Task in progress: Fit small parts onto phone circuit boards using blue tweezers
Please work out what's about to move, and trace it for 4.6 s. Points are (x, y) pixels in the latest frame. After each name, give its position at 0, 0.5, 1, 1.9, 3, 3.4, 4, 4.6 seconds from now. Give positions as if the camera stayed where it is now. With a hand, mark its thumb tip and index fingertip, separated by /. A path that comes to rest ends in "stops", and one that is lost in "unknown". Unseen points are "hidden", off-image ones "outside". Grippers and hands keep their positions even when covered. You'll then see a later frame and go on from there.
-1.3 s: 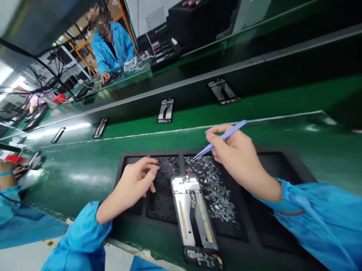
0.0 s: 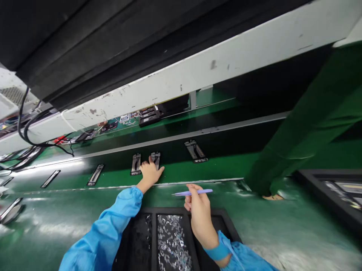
blue tweezers: (193, 193) (182, 202) (177, 224) (189, 216) (182, 209) (181, 209) (166, 206) (157, 219)
phone frame with black ribbon cable: (154, 161) (156, 250) outside outside outside outside outside outside
left hand: (157, 163)/(151, 159) (158, 258)/(136, 223) (161, 255)/(161, 232) (162, 229)/(163, 232) (163, 230)/(162, 232) (162, 229)/(162, 232) outside/(169, 268) outside/(170, 268)
right hand: (188, 184)/(189, 188) (175, 194)/(178, 204) (166, 217)/(174, 235) (178, 214)/(184, 228) (171, 211)/(178, 219) (170, 212)/(179, 220) (159, 203)/(160, 207) (147, 222)/(150, 227)

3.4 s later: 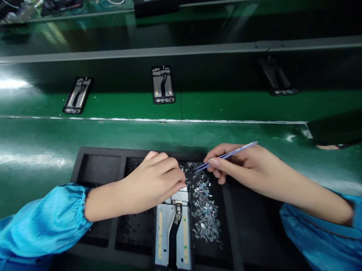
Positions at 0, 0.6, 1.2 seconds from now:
blue tweezers: (225, 157) (249, 160) (193, 178)
left hand: (185, 183)/(179, 183) (192, 252)/(196, 230) (189, 248)/(195, 227)
right hand: (205, 162)/(208, 170) (211, 152)/(206, 158) (166, 181)/(166, 184)

